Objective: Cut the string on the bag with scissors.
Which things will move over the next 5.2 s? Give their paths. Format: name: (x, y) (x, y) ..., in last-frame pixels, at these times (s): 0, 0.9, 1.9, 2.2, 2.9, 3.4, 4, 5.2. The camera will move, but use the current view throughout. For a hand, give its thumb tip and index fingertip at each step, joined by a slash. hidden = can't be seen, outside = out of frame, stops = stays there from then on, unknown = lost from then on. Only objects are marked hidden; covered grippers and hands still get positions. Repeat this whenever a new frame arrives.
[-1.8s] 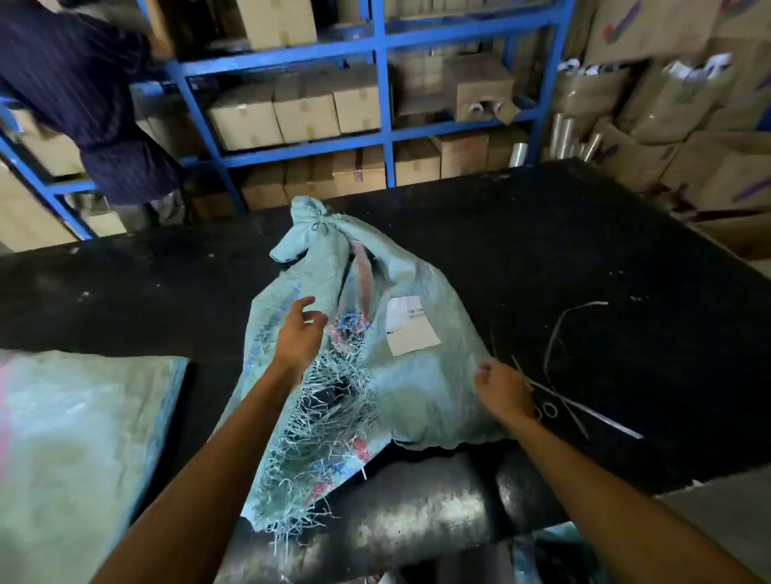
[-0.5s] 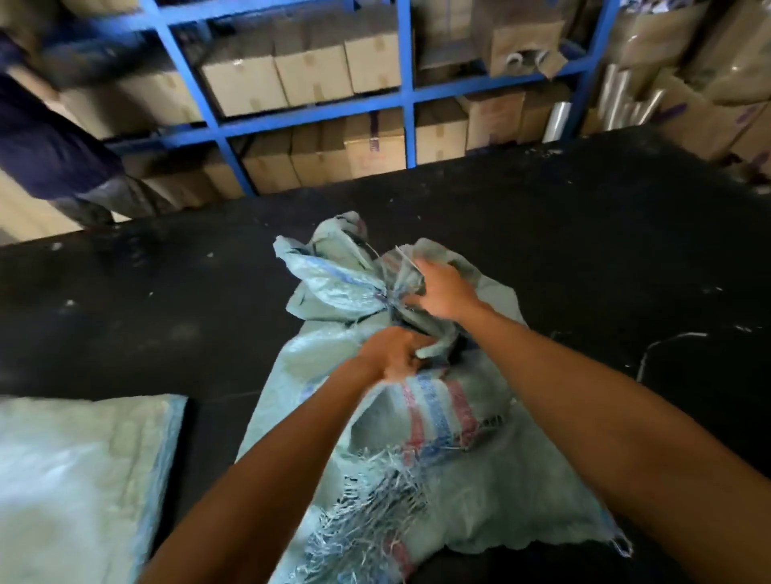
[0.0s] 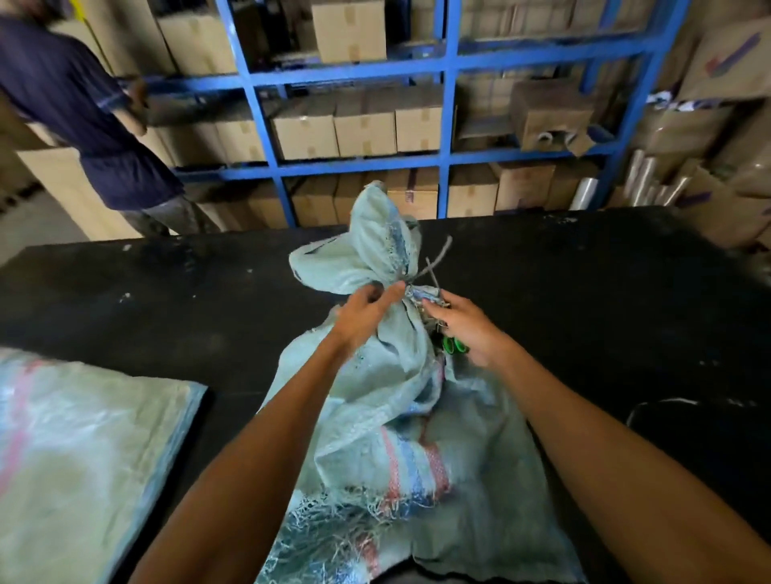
torn green woven sack: (398, 415) (365, 411) (376, 412) (383, 423) (381, 416) (372, 426) stops
green-and-black scissors: (451, 340) (392, 288) (380, 311) (373, 313) (395, 320) (376, 329) (378, 332) (383, 327)
left hand: (404, 284)/(400, 297) (381, 278)/(355, 269) (364, 267)/(356, 260) (361, 274)/(343, 265) (370, 299)/(355, 272) (365, 307)/(350, 269) (369, 298)/(349, 272) (372, 302)/(357, 271)
right hand: (421, 304)/(418, 296) (374, 231)/(374, 247) (377, 292)/(378, 288) (377, 305)/(375, 293) (389, 327)/(389, 319) (380, 326)/(364, 338) (383, 333)/(368, 344) (388, 328)/(374, 338)

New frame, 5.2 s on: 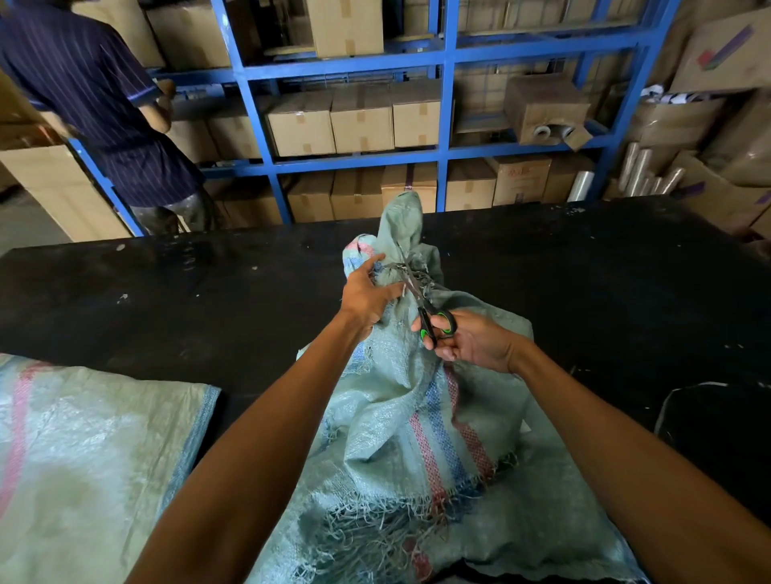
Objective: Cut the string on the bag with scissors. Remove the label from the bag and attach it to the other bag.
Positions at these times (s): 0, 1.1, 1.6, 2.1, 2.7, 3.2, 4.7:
torn green woven sack: (416, 421) (427, 425) (449, 432) (456, 440) (424, 416) (423, 395) (410, 415)
green-and-black scissors: (428, 314) (528, 349) (577, 430) (630, 517) (630, 517) (630, 517) hidden
left hand: (404, 291)/(385, 260) (421, 325)/(401, 284) (447, 343)/(427, 302) (456, 333)/(456, 290) (366, 277)/(358, 242) (446, 261)/(411, 261) (424, 341)/(390, 334)
right hand: (428, 317)/(411, 329) (519, 374)/(524, 366) (628, 505)/(646, 506) (527, 366)/(518, 350) (471, 271)/(473, 270) (455, 217)/(461, 219) (447, 365)/(436, 355)

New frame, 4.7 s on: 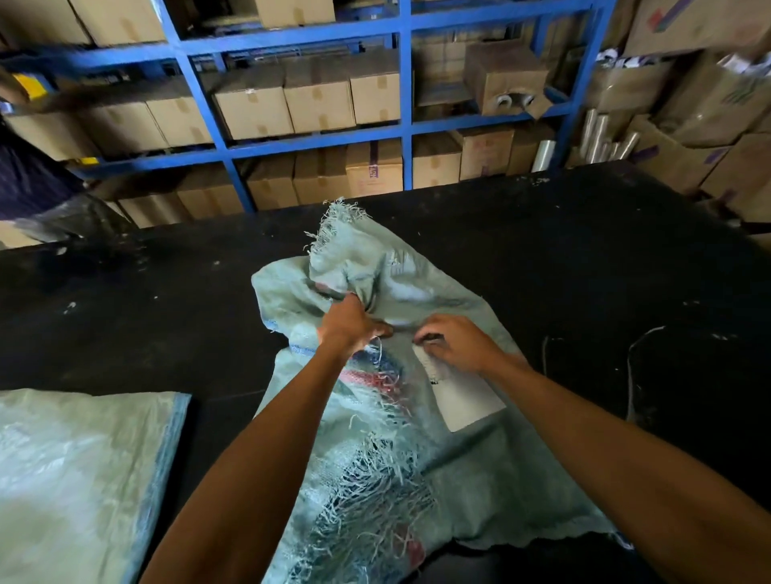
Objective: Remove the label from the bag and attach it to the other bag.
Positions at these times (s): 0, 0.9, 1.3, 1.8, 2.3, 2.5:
white paper label: (460, 388) (446, 382) (453, 380) (458, 343) (466, 380) (482, 328)
left hand: (400, 327)/(365, 322) (381, 356)/(361, 353) (390, 321)/(397, 301) (414, 360)/(424, 346) (432, 360)/(430, 358) (386, 393)/(431, 357)
right hand: (425, 349)/(413, 340) (437, 345)/(425, 338) (447, 345)/(438, 324) (448, 311)/(449, 285) (471, 356)/(469, 348) (495, 306)/(495, 300)

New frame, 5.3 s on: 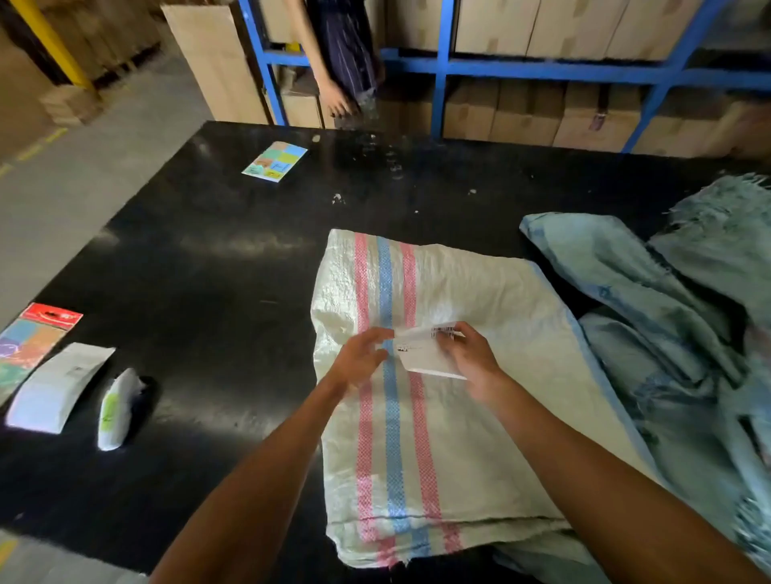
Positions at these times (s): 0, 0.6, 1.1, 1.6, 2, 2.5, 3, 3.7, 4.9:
torn green woven sack: (693, 355) (693, 355) (693, 355) (693, 355) (693, 355) (693, 355) (693, 355) (693, 355) (643, 418)
white paper label: (429, 350) (389, 363) (389, 362) (386, 363) (389, 367) (385, 385) (387, 378) (357, 403) (357, 403)
folded pale striped sack: (464, 391) (464, 391) (464, 391) (464, 391) (464, 391) (464, 391) (464, 391) (429, 391) (392, 371)
left hand: (387, 352)/(392, 339) (358, 334)/(371, 354) (364, 338)/(370, 352) (360, 344)/(363, 358) (381, 360)/(376, 356) (374, 431)/(371, 349) (418, 408)/(394, 357) (476, 449)/(473, 396) outside
right hand: (437, 335)/(438, 333) (405, 354)/(417, 345) (404, 360)/(402, 341) (401, 365)/(402, 344) (399, 379)/(400, 356) (402, 423)/(407, 372) (423, 371)/(410, 342) (510, 411)/(502, 385) outside

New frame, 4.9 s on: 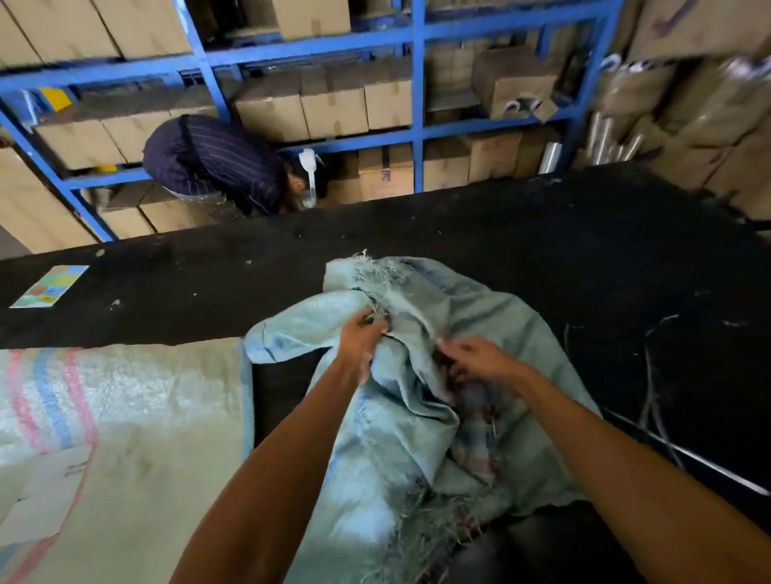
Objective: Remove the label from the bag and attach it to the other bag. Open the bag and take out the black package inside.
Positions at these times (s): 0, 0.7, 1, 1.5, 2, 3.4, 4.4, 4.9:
torn green woven sack: (422, 403) (428, 382) (425, 439) (432, 416) (421, 410) (456, 397) (426, 396) (407, 394)
left hand: (392, 331)/(389, 318) (347, 394)/(350, 391) (399, 273)/(373, 270) (468, 379)/(476, 363) (316, 351)/(275, 336) (416, 273)/(428, 280) (389, 274)/(401, 284) (396, 269)/(373, 240)
right hand: (436, 347)/(437, 365) (501, 301)/(485, 299) (480, 393)/(458, 375) (467, 334)/(461, 332) (506, 311)/(498, 302) (547, 300)/(565, 273) (448, 241)/(450, 221) (452, 268)/(445, 273)

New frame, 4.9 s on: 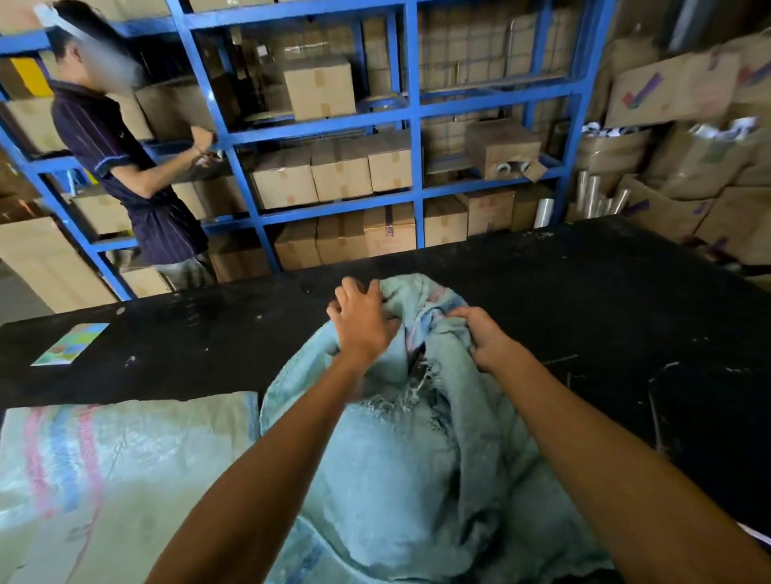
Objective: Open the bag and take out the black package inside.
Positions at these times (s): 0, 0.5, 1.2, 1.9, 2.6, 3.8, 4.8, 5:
torn green woven sack: (410, 446) (437, 435) (440, 443) (445, 448) (438, 457) (434, 468) (420, 404) (412, 373)
left hand: (396, 324)/(375, 298) (458, 375)/(456, 359) (419, 412)/(412, 389) (451, 328)/(456, 325) (442, 403)/(430, 360) (395, 391)/(382, 368) (362, 324)/(362, 303) (359, 291)/(362, 270)
right hand: (448, 322)/(441, 326) (471, 266)/(457, 281) (510, 315)/(501, 310) (502, 350)/(488, 359) (502, 340)/(540, 354) (541, 396)/(528, 409) (475, 304)/(466, 288) (484, 280)/(477, 262)

